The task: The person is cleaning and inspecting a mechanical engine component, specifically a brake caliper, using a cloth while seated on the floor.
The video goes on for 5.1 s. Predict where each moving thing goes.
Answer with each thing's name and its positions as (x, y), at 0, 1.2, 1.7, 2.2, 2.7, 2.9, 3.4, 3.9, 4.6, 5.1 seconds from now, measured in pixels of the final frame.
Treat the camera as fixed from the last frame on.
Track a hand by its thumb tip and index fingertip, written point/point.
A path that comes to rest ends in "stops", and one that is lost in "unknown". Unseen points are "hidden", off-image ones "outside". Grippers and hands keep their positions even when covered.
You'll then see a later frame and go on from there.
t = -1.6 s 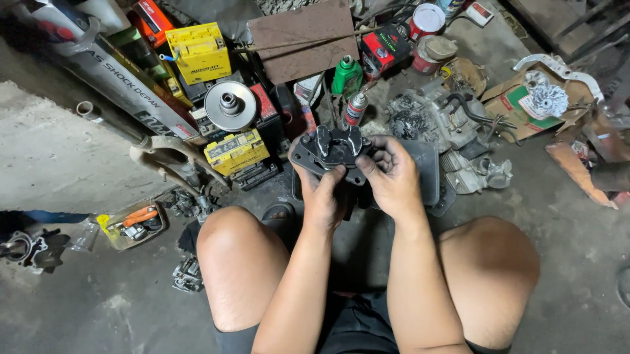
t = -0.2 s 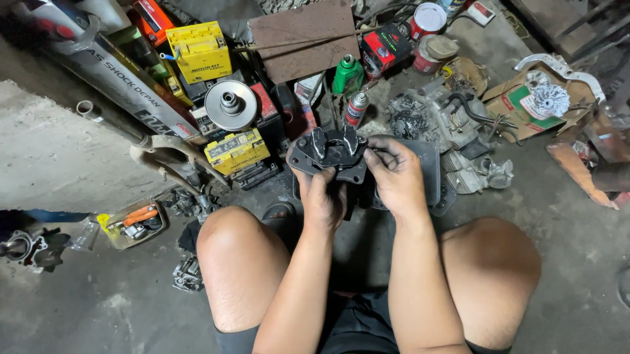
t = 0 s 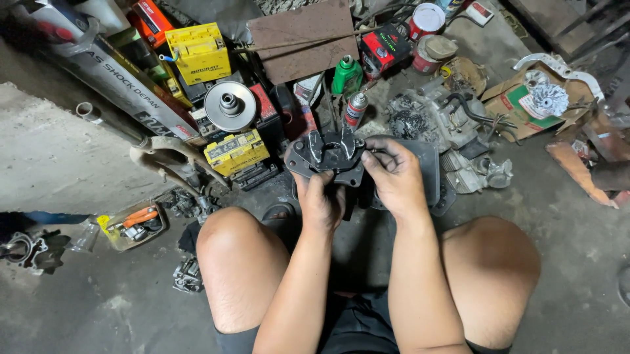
black metal brake caliper: (327, 157) (326, 160) (330, 161) (341, 161) (339, 160) (337, 160) (330, 161) stops
left hand: (331, 167)/(297, 139) (332, 175)/(308, 148) (345, 180)/(313, 144) (354, 180)/(318, 139) (340, 174)/(313, 141) (338, 175)/(313, 138) (334, 175)/(308, 144) (327, 175)/(310, 144) (333, 172)/(314, 149) (344, 169)/(314, 146)
right hand: (362, 157)/(365, 146) (363, 163)/(370, 154) (367, 166)/(374, 159) (375, 166)/(382, 156) (372, 165)/(377, 152) (370, 168)/(376, 155) (366, 165)/(368, 150) (367, 164)/(367, 155) (367, 162)/(368, 152) (351, 172)/(361, 143)

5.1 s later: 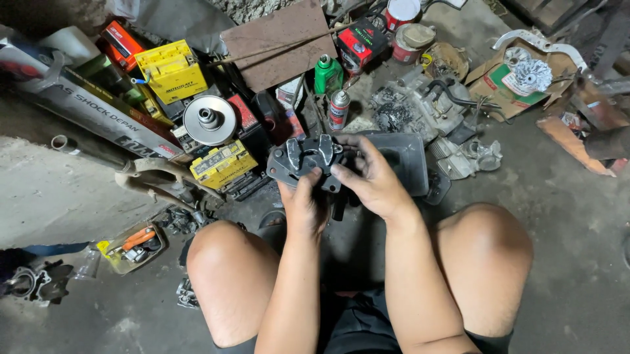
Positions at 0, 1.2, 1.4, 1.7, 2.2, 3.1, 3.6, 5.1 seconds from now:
black metal brake caliper: (306, 162) (312, 158) (306, 164) (303, 166) (302, 169) (326, 159) (328, 157) (282, 168)
dark green cloth: hidden hidden hidden hidden hidden (385, 165) (413, 162) (392, 170)
left hand: (321, 171)/(290, 151) (322, 172)/(272, 148) (323, 169)/(276, 148) (317, 166)/(281, 147) (314, 172)/(292, 157) (340, 154)/(321, 145) (340, 146)/(321, 139) (285, 164)/(276, 155)
right hand: (328, 173)/(336, 142) (329, 178)/(342, 135) (318, 193)/(333, 140) (327, 187)/(334, 141) (334, 178)/(339, 151) (385, 171)/(391, 161) (424, 161)/(429, 149) (352, 184)/(357, 181)

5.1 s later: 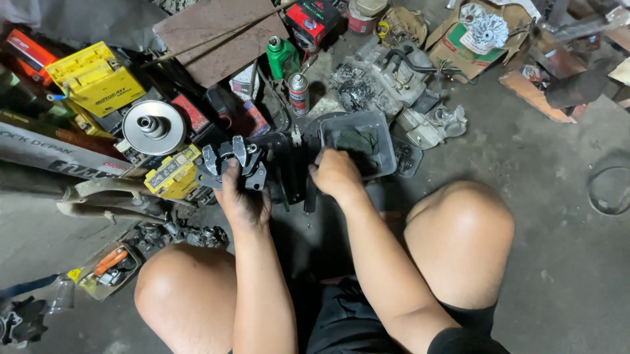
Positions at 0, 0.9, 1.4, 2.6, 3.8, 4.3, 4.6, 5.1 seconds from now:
black metal brake caliper: (231, 165) (183, 189) (186, 183) (192, 183) (209, 183) (211, 180) (210, 181) (215, 179)
left hand: (233, 161)/(222, 153) (185, 180)/(166, 175) (188, 175)/(168, 171) (195, 172)/(177, 170) (211, 179)/(195, 171) (216, 176)/(198, 168) (213, 176)/(197, 169) (218, 176)/(202, 166)
right hand: (314, 168)/(319, 164) (259, 166)/(254, 163) (270, 170)/(267, 161) (275, 185)/(277, 163) (255, 161)/(264, 147) (276, 176)/(279, 169) (272, 170)/(268, 168) (270, 171)/(267, 160)

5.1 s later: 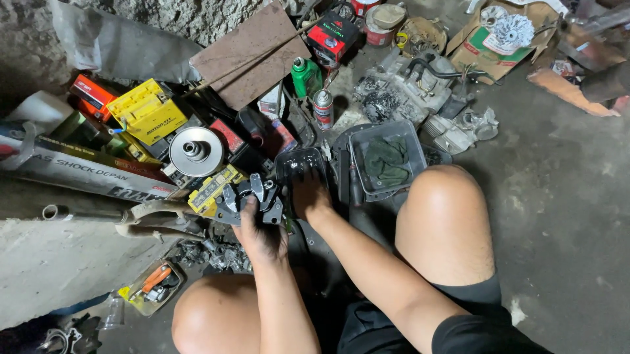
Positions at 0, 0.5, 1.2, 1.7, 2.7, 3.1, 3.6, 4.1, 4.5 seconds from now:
black metal brake caliper: (249, 200) (250, 200) (249, 199) (247, 199) (275, 197) (292, 190) (284, 182) (286, 158) (287, 152)
left hand: (251, 196)/(236, 188) (251, 198)/(237, 192) (250, 193)/(236, 188) (249, 196)/(236, 189) (237, 185)/(260, 179) (251, 189)/(275, 165) (240, 179)/(263, 154) (249, 163)/(272, 139) (249, 155)/(268, 132)
right hand: (297, 186)/(294, 176) (291, 187)/(292, 173) (304, 187)/(307, 189) (299, 207)/(314, 185) (298, 186)/(291, 179) (295, 199)/(292, 190) (308, 168)/(296, 172) (330, 157)/(324, 155) (321, 182)/(324, 164)

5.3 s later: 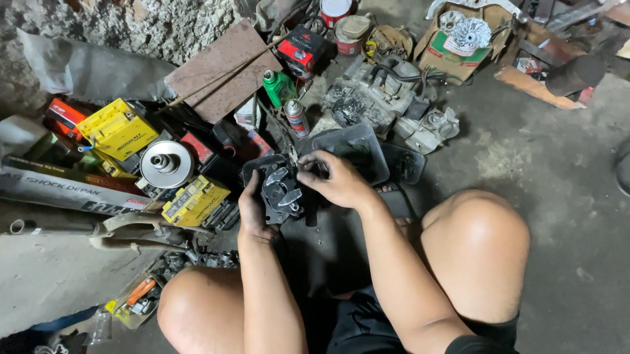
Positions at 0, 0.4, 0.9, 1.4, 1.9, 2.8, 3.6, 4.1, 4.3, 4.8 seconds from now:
black metal brake caliper: (281, 194) (287, 199) (291, 189) (301, 183) (328, 168) (353, 157) (377, 149) (377, 144) (360, 155) (346, 172)
dark green cloth: (354, 157) (354, 157) (354, 157) (354, 157) (354, 157) (354, 157) (352, 155) (350, 143) (321, 129) (320, 153)
left hand: (250, 173)/(274, 172) (248, 173)/(275, 174) (252, 157)/(281, 162) (266, 144)/(294, 152) (297, 124)/(325, 139) (344, 144)/(339, 138) (349, 156)/(344, 147) (345, 149)/(329, 151) (312, 140)/(305, 134) (316, 146)/(298, 146)
right hand: (300, 180)/(302, 164) (300, 239)/(286, 168) (299, 226)/(295, 156) (307, 220)/(310, 151) (333, 201)/(343, 147) (368, 154)/(367, 169) (395, 150)/(386, 165) (392, 147)/(391, 162) (373, 152)/(381, 171) (346, 164)/(361, 178)

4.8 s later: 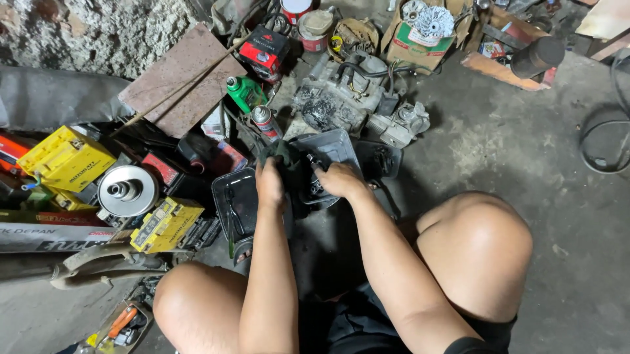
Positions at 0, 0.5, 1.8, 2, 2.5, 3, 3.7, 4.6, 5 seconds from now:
black metal brake caliper: (315, 174) (313, 175) (300, 176) stops
dark green cloth: (281, 162) (276, 170) (130, 250) (96, 274) (71, 289) (39, 283) (49, 262) (53, 284) (74, 278)
left hand: (280, 152)/(263, 152) (273, 163)/(265, 165) (195, 196)/(190, 189) (170, 205)/(172, 196) (171, 205)/(166, 192) (157, 208)/(149, 205) (170, 210)/(159, 193) (207, 203)/(194, 182) (191, 203)/(192, 193)
right hand: (313, 167)/(332, 178) (314, 167)/(332, 180) (225, 195)/(217, 180) (209, 215)/(205, 177) (207, 217)/(201, 201) (200, 198)/(200, 185) (214, 206)/(204, 200) (220, 195)/(213, 188) (211, 196)/(205, 183)

